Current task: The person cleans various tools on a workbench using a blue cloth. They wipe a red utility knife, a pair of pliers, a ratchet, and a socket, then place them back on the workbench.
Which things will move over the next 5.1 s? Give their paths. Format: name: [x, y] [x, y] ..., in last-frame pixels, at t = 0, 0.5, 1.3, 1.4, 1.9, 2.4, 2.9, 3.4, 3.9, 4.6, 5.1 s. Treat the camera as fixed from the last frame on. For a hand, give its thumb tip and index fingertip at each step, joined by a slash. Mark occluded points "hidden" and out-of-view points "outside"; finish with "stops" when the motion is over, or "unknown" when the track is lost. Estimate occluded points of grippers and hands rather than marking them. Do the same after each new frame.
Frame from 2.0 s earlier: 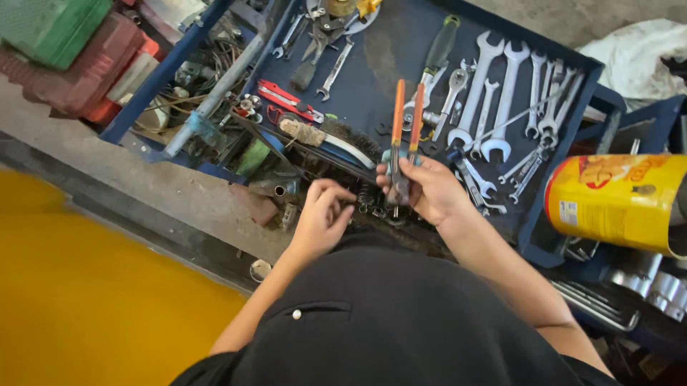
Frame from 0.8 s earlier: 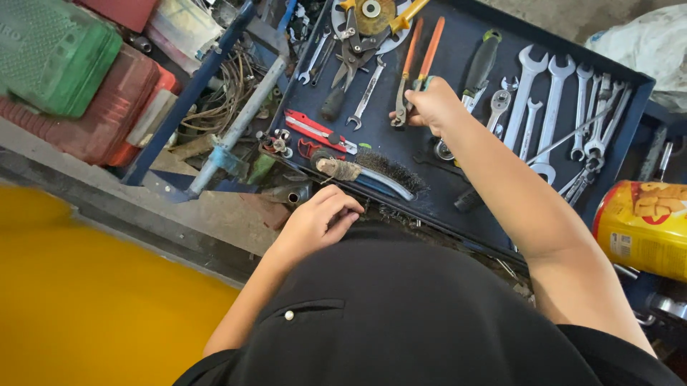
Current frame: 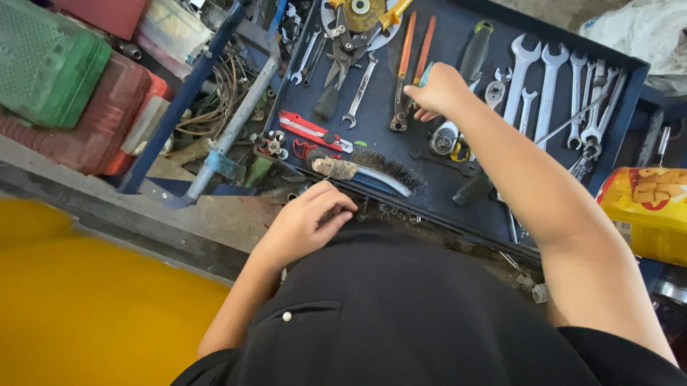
blue cloth: [425, 75] [417, 82] [417, 85] [418, 85] [485, 143] [440, 140] [464, 120] [488, 119] [478, 168] [473, 225] [473, 244]
ratchet with black and green handle: [468, 77] [468, 77] [468, 77] [468, 77] [468, 77] [488, 105] [498, 106] [490, 121] [494, 120] [516, 265] [541, 381]
left hand: [347, 218]/[350, 209] [340, 201]/[343, 193] [337, 195]/[342, 186] [337, 195]/[341, 186] [352, 200]/[356, 192] [403, 228]/[404, 220] [406, 189]/[410, 190] [430, 74]/[465, 102] [464, 82]/[486, 66] [458, 196]/[476, 133] [455, 281]/[483, 198]
right hand: [409, 89]/[424, 98] [403, 96]/[415, 94] [401, 99]/[409, 99] [403, 99]/[411, 101] [470, 146]/[482, 146] [430, 160]/[445, 147] [451, 131]/[462, 125] [469, 127]/[478, 115] [456, 176]/[475, 173] [451, 246]/[471, 247] [449, 271]/[469, 270]

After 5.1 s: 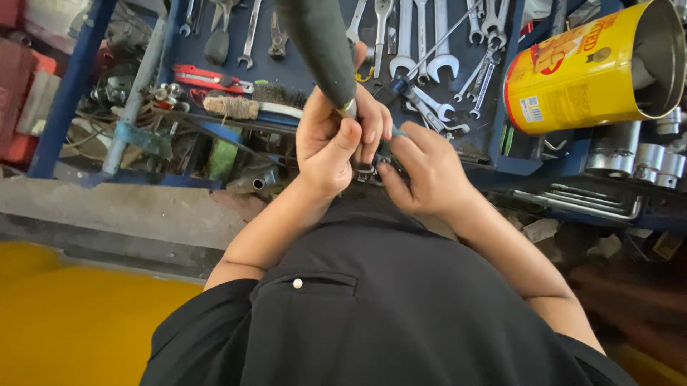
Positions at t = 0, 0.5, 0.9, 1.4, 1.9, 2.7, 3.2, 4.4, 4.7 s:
blue cloth: [395, 133] [390, 138] [387, 142] [382, 147] [355, 152] [347, 137] [356, 170] [348, 177] [346, 173]
ratchet with black and green handle: [341, 96] [363, 103] [351, 95] [339, 101] [348, 128] [338, 175] [314, 152] [298, 167] [312, 160]
left hand: [343, 128]/[353, 52] [369, 157]/[381, 123] [361, 147]/[362, 97] [331, 109]/[353, 81] [337, 133]/[373, 113] [333, 175]/[350, 175] [316, 164]/[321, 139] [246, 135]/[273, 122] [263, 124]/[296, 112]
right hand: [383, 167]/[399, 159] [382, 155]/[380, 166] [385, 159]/[378, 167] [390, 174]/[381, 152] [370, 182]/[347, 145] [357, 144]/[343, 132] [364, 167]/[353, 163] [351, 196]/[343, 184] [344, 191]/[340, 181]

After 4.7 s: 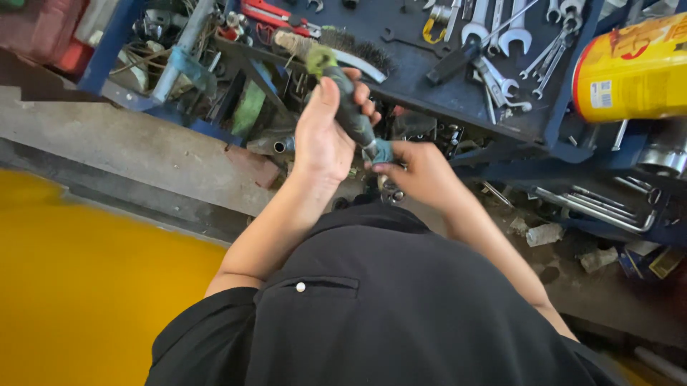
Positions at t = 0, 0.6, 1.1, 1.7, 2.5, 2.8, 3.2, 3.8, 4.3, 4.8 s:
blue cloth: [381, 152] [411, 120] [443, 126] [385, 129] [411, 62] [412, 27] [400, 25] [396, 13] [397, 2] outside
ratchet with black and green handle: [360, 129] [368, 61] [342, 57] [350, 53] [421, 9] outside outside outside outside outside
left hand: [321, 80]/[353, 75] [312, 16]/[342, 10] outside outside outside [272, 46]/[295, 35] [222, 81]/[233, 80] [217, 75]/[221, 72] stops
right hand: [376, 170]/[372, 159] [413, 142]/[409, 130] [440, 134]/[434, 121] [420, 130]/[377, 138] [411, 61]/[399, 70] [417, 23]/[407, 36] [398, 18]/[397, 34] [391, 16]/[403, 24] [389, 10]/[407, 28] [383, 8]/[397, 23]

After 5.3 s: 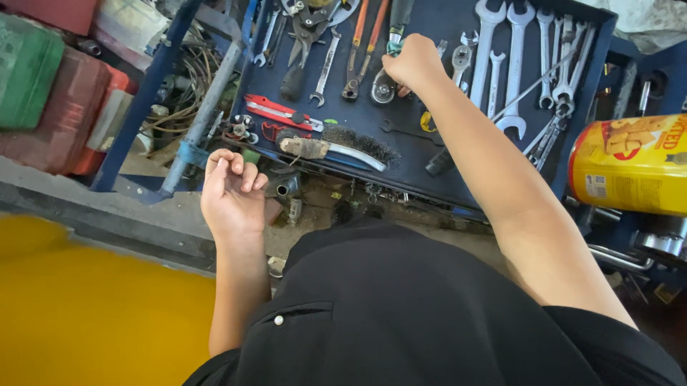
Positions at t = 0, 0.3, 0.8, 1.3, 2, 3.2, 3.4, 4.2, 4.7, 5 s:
blue cloth: [394, 46] [395, 45] [411, 30] [410, 78] [361, 170] [380, 192] [401, 211] [396, 259] [408, 258] [414, 249]
small metal socket: hidden hidden hidden hidden hidden [319, 223] [320, 225] [334, 244] [307, 240] [280, 212]
left hand: [222, 160]/[226, 159] [226, 159]/[229, 158] [217, 162]/[221, 161] [216, 163]/[220, 162] [299, 203]/[298, 188] [311, 223]/[305, 219] [311, 226]/[305, 223] [335, 252]/[326, 239] [310, 252]/[300, 237] [284, 220]/[275, 205]
right hand: [387, 56]/[401, 75] [384, 53]/[401, 63] [403, 46]/[420, 43] [415, 94]/[415, 77] [350, 199]/[349, 167] [366, 207]/[367, 196] [395, 209]/[390, 208] [408, 262]/[397, 257] [414, 256]/[403, 252] [423, 242]/[410, 243]

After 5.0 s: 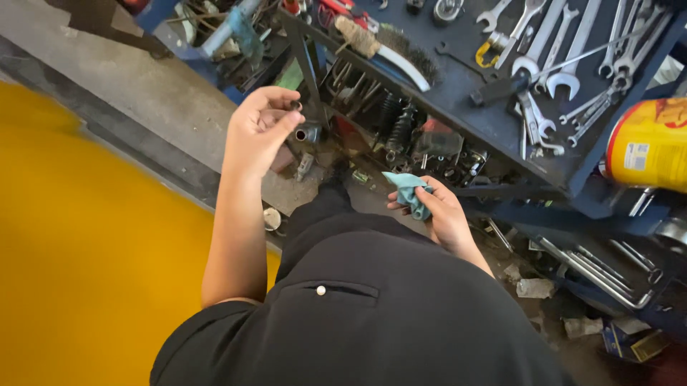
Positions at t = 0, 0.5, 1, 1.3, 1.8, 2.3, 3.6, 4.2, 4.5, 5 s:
blue cloth: [409, 193] [411, 160] [416, 176] [415, 176] [418, 174] [417, 175] [417, 178] [417, 180] [412, 184] [417, 190]
small metal socket: [295, 106] outside outside outside outside outside outside outside stops
left hand: [297, 116]/[293, 97] [261, 39]/[263, 25] [308, 31]/[311, 27] [301, 48]/[307, 45] [305, 55]/[311, 49] [305, 51]/[310, 47] [305, 49]/[314, 45] [313, 19]/[316, 12] outside [248, 19]/[248, 9]
right hand: [420, 187]/[407, 186] [421, 161]/[413, 158] [425, 177]/[419, 179] [426, 176]/[420, 178] [428, 172]/[421, 175] [427, 173]/[420, 176] [425, 177]/[418, 179] [424, 180]/[418, 182] [422, 179]/[420, 188] [413, 188]/[415, 179]

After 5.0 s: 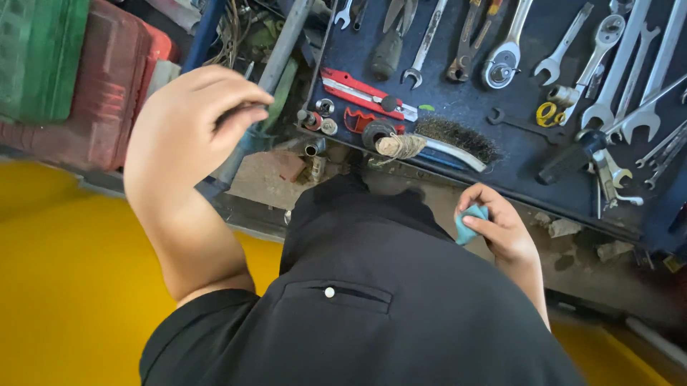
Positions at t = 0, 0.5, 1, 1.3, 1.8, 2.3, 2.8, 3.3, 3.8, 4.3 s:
blue cloth: [470, 222] [502, 233] [523, 238] [518, 254] [512, 266] [526, 251] [529, 226] [530, 246] [505, 232] [473, 236]
chrome socket: [561, 95] [561, 95] [561, 95] [561, 95] [492, 79] [531, 129] [545, 249] [575, 263] [563, 253] [502, 248]
left hand: [260, 106]/[257, 94] [352, 101]/[355, 76] [483, 172]/[483, 162] [460, 101]/[464, 82] [450, 76]/[460, 53] [478, 97]/[478, 90] [506, 204]/[501, 209] [500, 220]/[503, 202] [507, 230]/[524, 213] [467, 226]/[475, 204]
right hand: [466, 221]/[465, 208] [497, 223]/[496, 216] [541, 224]/[526, 227] [539, 241]/[527, 240] [525, 245]/[514, 243] [554, 227]/[542, 221] [526, 235]/[552, 212] [524, 247]/[551, 213] [508, 232]/[521, 212] [472, 233]/[488, 213]

